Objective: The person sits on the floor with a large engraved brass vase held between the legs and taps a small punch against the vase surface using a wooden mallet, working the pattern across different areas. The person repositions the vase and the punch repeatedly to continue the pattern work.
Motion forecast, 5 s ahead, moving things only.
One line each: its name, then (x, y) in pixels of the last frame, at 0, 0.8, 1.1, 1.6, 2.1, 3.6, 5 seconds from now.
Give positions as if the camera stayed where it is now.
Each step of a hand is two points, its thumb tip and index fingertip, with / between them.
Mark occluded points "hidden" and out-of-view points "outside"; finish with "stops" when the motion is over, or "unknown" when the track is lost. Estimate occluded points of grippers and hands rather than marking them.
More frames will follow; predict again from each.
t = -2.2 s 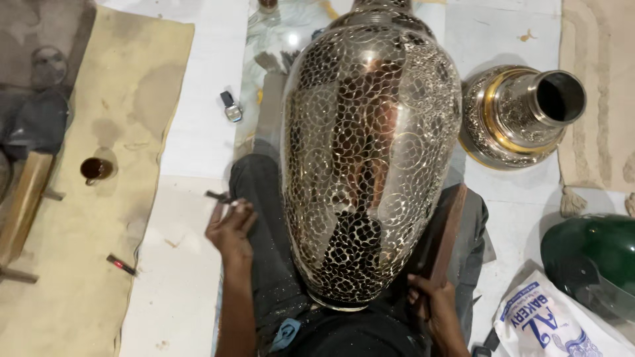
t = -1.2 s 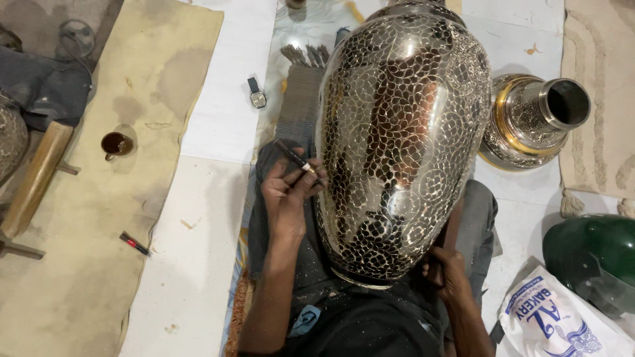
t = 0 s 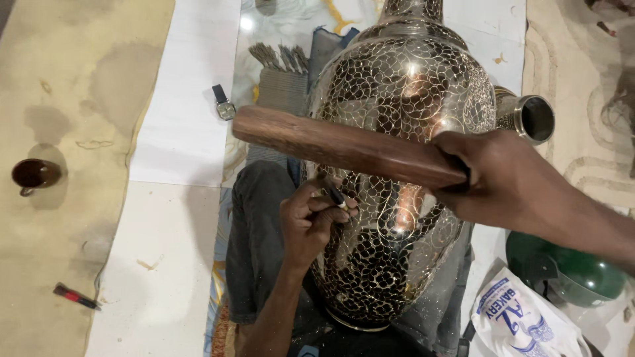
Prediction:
small metal punch: (335, 194) (342, 197) (342, 197) (346, 205) (346, 202) (353, 206) (350, 211)
wooden mallet stick: (352, 149) (306, 89) (301, 109) (347, 176) (323, 148) (346, 161) (357, 184)
left hand: (337, 201)/(339, 180) (342, 200)/(344, 183) (341, 204)/(343, 183) (329, 208)/(342, 185) (331, 208)/(346, 188) (336, 211)/(351, 192) (335, 205)/(351, 202)
right hand: (448, 197)/(435, 169) (406, 180)/(401, 163) (401, 189)/(400, 181) (456, 196)/(443, 186) (444, 198)/(428, 185) (459, 214)/(451, 199) (459, 213)/(454, 206)

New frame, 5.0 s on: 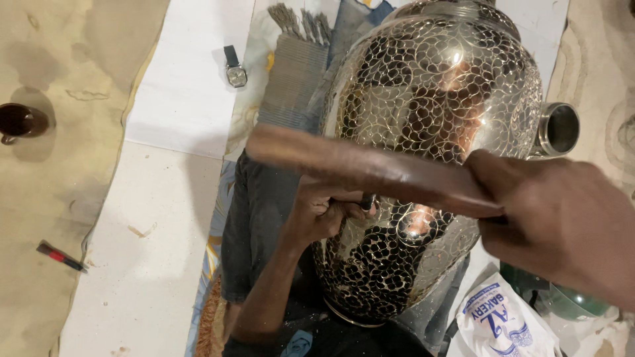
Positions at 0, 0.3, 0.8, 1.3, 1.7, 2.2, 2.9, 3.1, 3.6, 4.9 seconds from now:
small metal punch: (367, 201) (370, 203) (371, 204) (372, 202) (372, 204) (371, 203) (374, 194) (370, 191) (367, 191) (364, 187)
wooden mallet stick: (377, 174) (365, 157) (375, 167) (391, 176) (388, 179) (387, 179) (394, 142) (423, 99) (382, 150) (368, 146)
left hand: (350, 193)/(371, 193) (350, 196)/(368, 196) (347, 195)/(365, 193) (349, 194)/(370, 190) (346, 195)/(372, 188) (359, 192)/(375, 189) (351, 190)/(375, 174) (351, 194)/(371, 177) (349, 189)/(366, 175) (354, 185)/(365, 181)
right hand: (487, 216)/(482, 208) (478, 220)/(476, 200) (486, 223)/(477, 195) (512, 230)/(511, 218) (506, 236)/(505, 218) (492, 227)/(488, 200) (486, 225)/(491, 201) (472, 208)/(485, 188) (493, 209)/(486, 199) (471, 192)/(470, 175)

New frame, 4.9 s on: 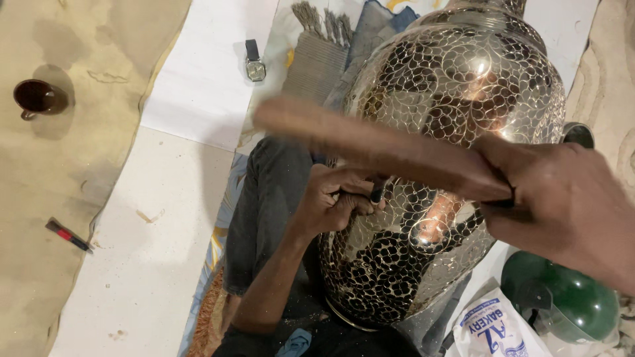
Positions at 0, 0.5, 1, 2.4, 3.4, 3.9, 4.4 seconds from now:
small metal punch: (377, 191) (377, 187) (375, 192) (365, 172) (382, 191) (381, 194) (380, 196)
wooden mallet stick: (385, 151) (395, 89) (380, 160) (388, 137) (428, 97) (387, 145) (378, 111)
left hand: (367, 189)/(379, 185) (364, 193)/(372, 188) (361, 188)/(374, 180) (365, 181)/(368, 156) (380, 197)/(389, 183) (381, 200)/(385, 172) (374, 201)/(388, 177)
right hand: (486, 205)/(487, 188) (472, 200)/(472, 185) (502, 206)/(491, 182) (488, 198)/(479, 179) (491, 223)/(495, 195) (521, 219)/(502, 195) (505, 220)/(496, 203)

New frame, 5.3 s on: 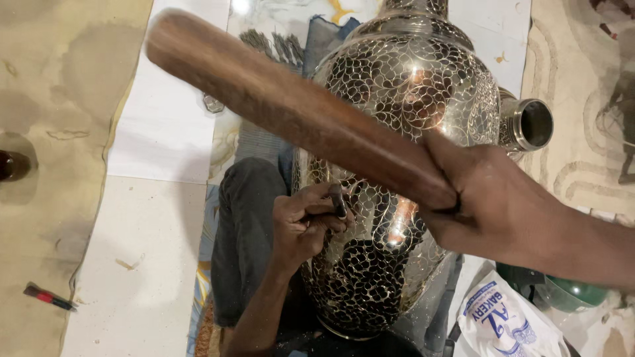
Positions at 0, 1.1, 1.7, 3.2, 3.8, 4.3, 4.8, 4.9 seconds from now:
small metal punch: (338, 202) (336, 195) (356, 193) (360, 200) (364, 197) (369, 196) stops
wooden mallet stick: (306, 111) (331, 152) (367, 118) (370, 165) (376, 156) (407, 114) (389, 159) (417, 121)
left hand: (323, 211)/(339, 183) (334, 196)/(341, 191) (353, 200)/(358, 174) (333, 201)/(361, 180) (331, 200)/(365, 184) (351, 199)/(366, 195) (345, 190)/(373, 191) (342, 202)/(369, 188)
right hand: (434, 197)/(417, 184) (445, 213)/(427, 197) (458, 203)/(447, 173) (479, 216)/(466, 199) (476, 219)/(468, 199) (468, 213)/(473, 185) (476, 231)/(473, 197) (469, 222)/(473, 189)

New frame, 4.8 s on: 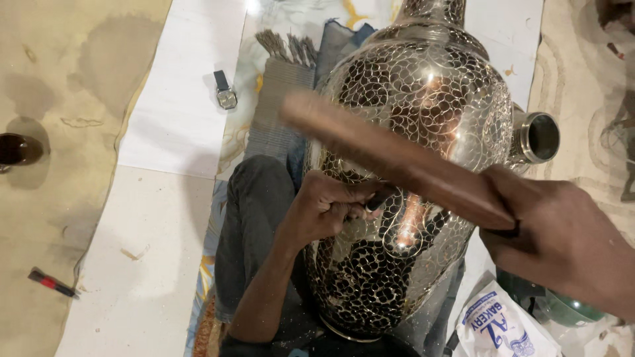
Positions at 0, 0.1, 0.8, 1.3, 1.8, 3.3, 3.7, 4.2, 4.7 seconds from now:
small metal punch: (378, 199) (380, 200) (370, 185) (371, 186) (373, 189) (382, 198) (382, 199) (352, 181) (354, 194)
wooden mallet stick: (399, 162) (429, 125) (448, 100) (418, 99) (392, 150) (417, 123) (398, 136) (407, 142) (443, 105)
left hand: (354, 190)/(383, 192) (350, 202)/(379, 188) (352, 187)/(368, 176) (354, 191)/(367, 176) (353, 191)/(373, 182) (343, 203)/(376, 186) (341, 205)/(374, 187) (346, 204)/(346, 174) (342, 203)/(351, 187)
right hand: (483, 236)/(481, 202) (477, 226)/(483, 194) (463, 205)/(474, 188) (468, 195)/(476, 185) (482, 219)/(476, 198) (479, 215)/(487, 183) (486, 223)/(488, 186) (444, 242)/(448, 220) (449, 209)/(452, 196)

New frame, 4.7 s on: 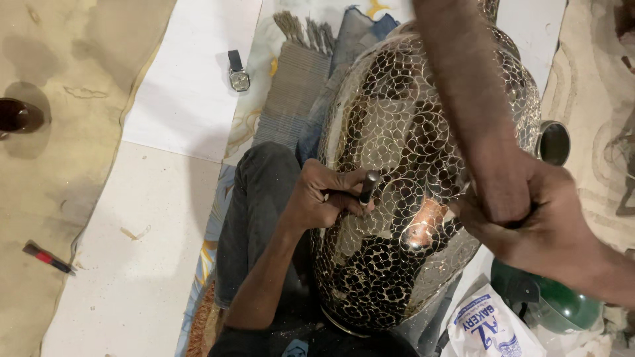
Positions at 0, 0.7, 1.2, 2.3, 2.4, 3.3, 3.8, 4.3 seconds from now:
small metal punch: (368, 188) (370, 190) (373, 188) (375, 187) (376, 187) (374, 198) (376, 194) (382, 172)
wooden mallet stick: (471, 104) (382, 118) (386, 109) (378, 101) (383, 133) (378, 167) (383, 140) (405, 107)
left hand: (354, 197)/(366, 181) (357, 195)/(367, 184) (354, 195)/(370, 176) (361, 193)/(375, 177) (361, 191)/(375, 177) (348, 195)/(374, 187) (348, 193)/(378, 179) (371, 180)/(388, 163)
right hand: (466, 211)/(470, 199) (484, 215)/(491, 188) (478, 217)/(477, 203) (483, 194)/(482, 186) (474, 215)/(476, 213) (494, 220)/(485, 209) (480, 225)/(487, 197) (468, 193)/(469, 158)

